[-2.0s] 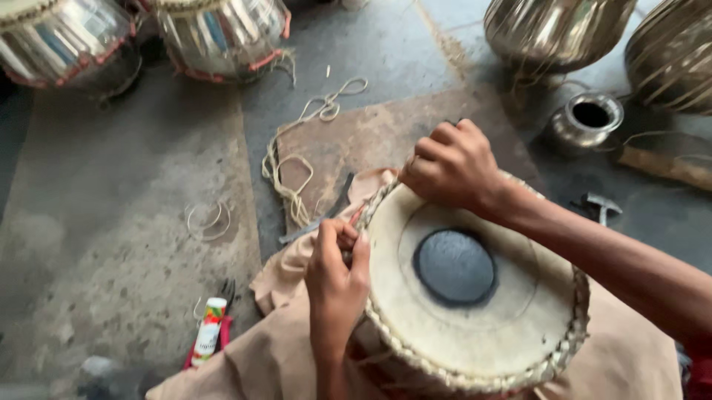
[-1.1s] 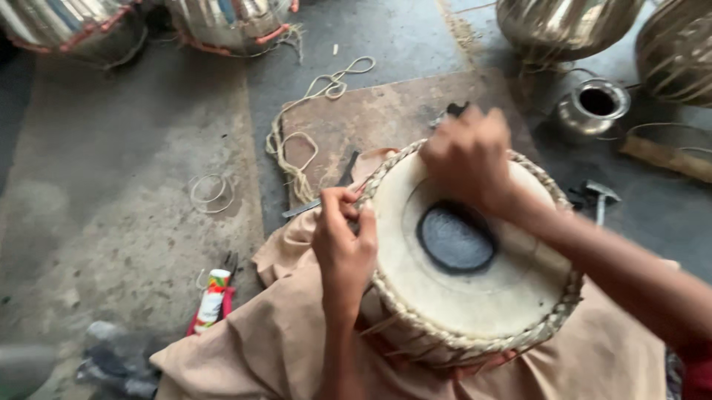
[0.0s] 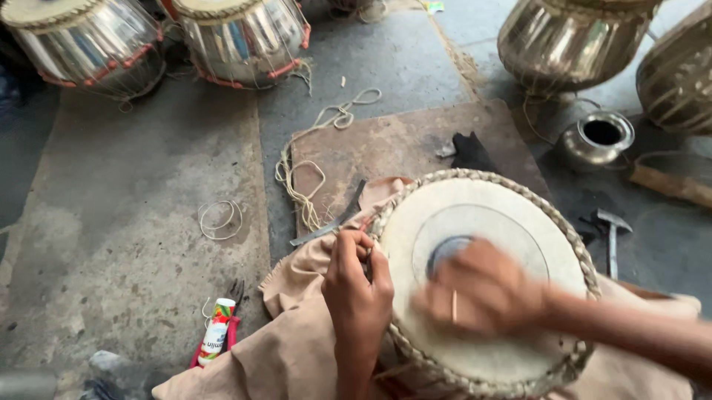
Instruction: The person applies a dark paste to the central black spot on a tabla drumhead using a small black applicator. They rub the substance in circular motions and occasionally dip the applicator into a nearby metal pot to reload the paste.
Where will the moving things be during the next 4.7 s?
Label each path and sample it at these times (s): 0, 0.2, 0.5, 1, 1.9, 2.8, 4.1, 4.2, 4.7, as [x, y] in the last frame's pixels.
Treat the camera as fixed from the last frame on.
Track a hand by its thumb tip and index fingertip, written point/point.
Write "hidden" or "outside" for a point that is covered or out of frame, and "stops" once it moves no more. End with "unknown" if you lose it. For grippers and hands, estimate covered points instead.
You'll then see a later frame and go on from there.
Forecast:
tabla drum with cream head and black spot: [481, 289] [484, 288] [485, 288] [485, 286] [483, 285] [475, 290] [467, 284] [468, 278] [464, 278]
small black polishing stone: hidden hidden hidden [480, 178] [473, 182] hidden hidden [454, 300] hidden
left hand: [375, 249]/[366, 247] [375, 249]/[367, 246] [377, 252]/[368, 249] [376, 249]/[367, 249] [372, 251]/[364, 248] [370, 258]/[362, 254] [367, 263]/[361, 256] [364, 262]/[361, 255] [363, 267]/[363, 261]
right hand: [426, 273]/[425, 251] [434, 241]/[439, 214] [437, 233]/[435, 210] [456, 137]/[444, 135] [437, 146]/[437, 147] [440, 205]/[440, 169] [427, 244]/[413, 213] [406, 349]/[398, 347] [415, 370]/[416, 286]

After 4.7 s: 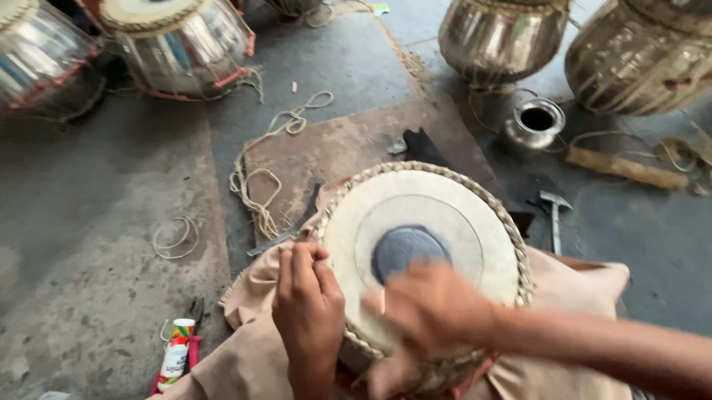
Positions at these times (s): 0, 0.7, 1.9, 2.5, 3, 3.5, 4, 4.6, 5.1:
tabla drum with cream head and black spot: [419, 269] [410, 274] [386, 285] [381, 282] [386, 274] [381, 278] [374, 280] [376, 270] [396, 277]
left hand: [321, 269]/[321, 264] [443, 291]/[410, 254] [389, 234]/[395, 214] [389, 230]/[403, 209] [346, 178]/[345, 179] [348, 172]/[345, 167] [363, 200]/[362, 178] [391, 242]/[397, 234] [426, 257]/[433, 246]
right hand: [378, 365]/[373, 281] [551, 178]/[490, 167] [460, 188]/[449, 196] [452, 183]/[447, 189] [457, 182]/[452, 194] [467, 200]/[459, 216] [464, 218]/[458, 235] [476, 217]/[466, 230] [497, 218]/[484, 226]

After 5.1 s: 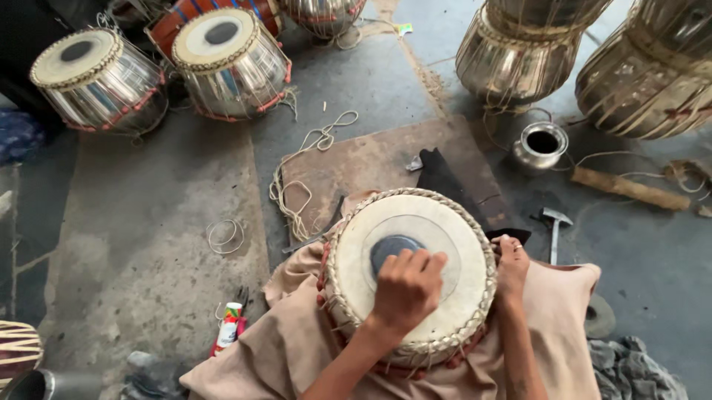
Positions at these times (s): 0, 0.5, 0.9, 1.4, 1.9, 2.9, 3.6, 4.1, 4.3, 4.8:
tabla drum with cream head and black spot: [409, 278] [406, 271] [408, 275] [407, 273] [406, 274] [400, 273] [407, 268] [409, 264] stops
left hand: [431, 264]/[437, 255] [411, 237]/[409, 239] [403, 234]/[397, 231] [399, 220]/[400, 214] [424, 225]/[430, 213] [388, 187]/[387, 172] [423, 222]/[423, 219] [434, 254]/[438, 254] [375, 182]/[381, 177] [373, 204]/[380, 195]
right hand: [504, 229]/[491, 236] [500, 231]/[491, 240] [491, 233]/[484, 241] [494, 235]/[486, 246] [489, 237]/[481, 245] [493, 240]/[485, 250] [500, 236]/[493, 246] [500, 234]/[493, 244] [501, 232]/[493, 243] [508, 237]/[499, 247]

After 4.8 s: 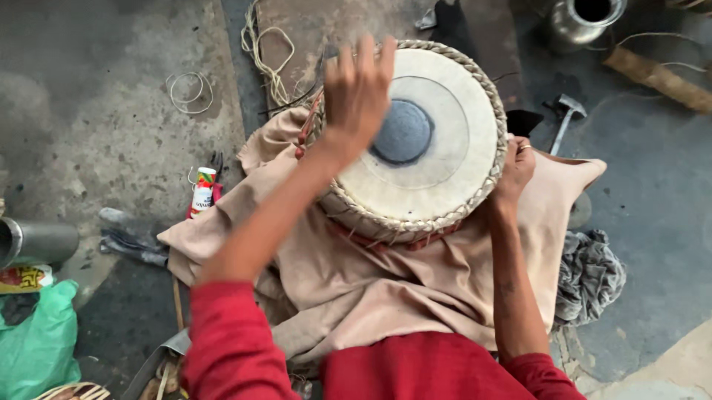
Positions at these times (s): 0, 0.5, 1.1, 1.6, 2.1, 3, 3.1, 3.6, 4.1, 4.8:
tabla drum with cream head and black spot: [404, 142] [420, 168] [419, 187] [405, 148] [396, 164] [434, 136] [444, 134] [448, 133] [440, 131] [447, 119]
small black polishing stone: hidden hidden [368, 221] [387, 214] [366, 151] hidden hidden hidden hidden [450, 120]
left hand: [370, 68]/[380, 55] [387, 202]/[396, 190] [385, 214]/[402, 210] [373, 214]/[371, 201] [355, 213]/[321, 186] [421, 196]/[393, 178] [430, 196]/[403, 181] [447, 195]/[427, 188] [441, 183]/[419, 175] [445, 184]/[409, 180]
right hand: [514, 124]/[500, 135] [519, 160]/[518, 165] [534, 178]/[529, 178] [496, 196]/[507, 173] [365, 151]/[368, 149] [436, 62]/[431, 59] [443, 64]/[439, 63] [458, 65]/[462, 66] [482, 47]/[488, 32] [438, 83]/[444, 82]

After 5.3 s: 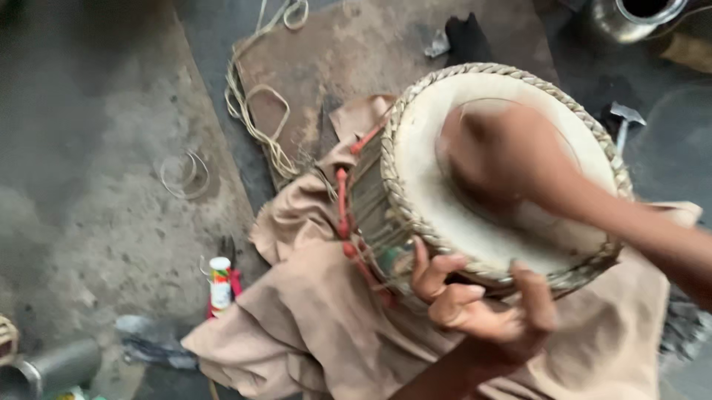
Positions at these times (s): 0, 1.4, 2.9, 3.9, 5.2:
tabla drum with cream head and black spot: [494, 184] [497, 189] [460, 210] [464, 225] [477, 202]
small black polishing stone: hidden [461, 164] [515, 157] [527, 175] hidden
left hand: [504, 276]/[466, 303] [532, 289]/[488, 308] [463, 326]/[421, 333] [450, 352]/[379, 337] [432, 283]/[373, 250]
right hand: [450, 125]/[474, 136] [425, 174]/[445, 180] [531, 90]/[518, 127] [551, 123]/[530, 132] [432, 219]/[423, 192]

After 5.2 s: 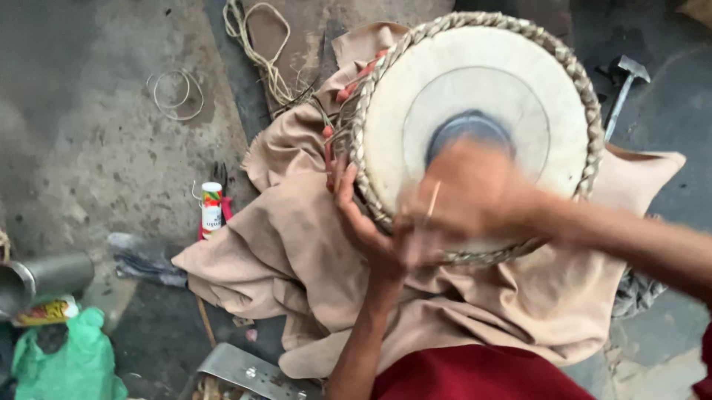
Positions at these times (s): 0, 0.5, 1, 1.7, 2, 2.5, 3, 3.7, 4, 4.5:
tabla drum with cream head and black spot: [472, 140] [505, 116] [503, 116] [505, 127] [500, 129] [485, 145] [461, 144] [440, 149] [438, 145] [424, 130]
left hand: [419, 214]/[365, 181] [461, 184]/[420, 167] [476, 184]/[433, 177] [474, 192]/[434, 184] [464, 202]/[421, 193] [427, 221]/[386, 205] [415, 218]/[362, 195] [462, 113]/[447, 116] [448, 86]/[435, 108] [387, 32]/[386, 36]
right hand: [426, 151]/[420, 122] [477, 110]/[481, 86] [505, 45]/[513, 29] [521, 16]/[530, 9] [504, 4]/[512, 1] [490, 29]/[497, 32] [464, 33]/[475, 32] [547, 178]/[586, 123] [534, 187]/[566, 135] [510, 168]/[540, 118]

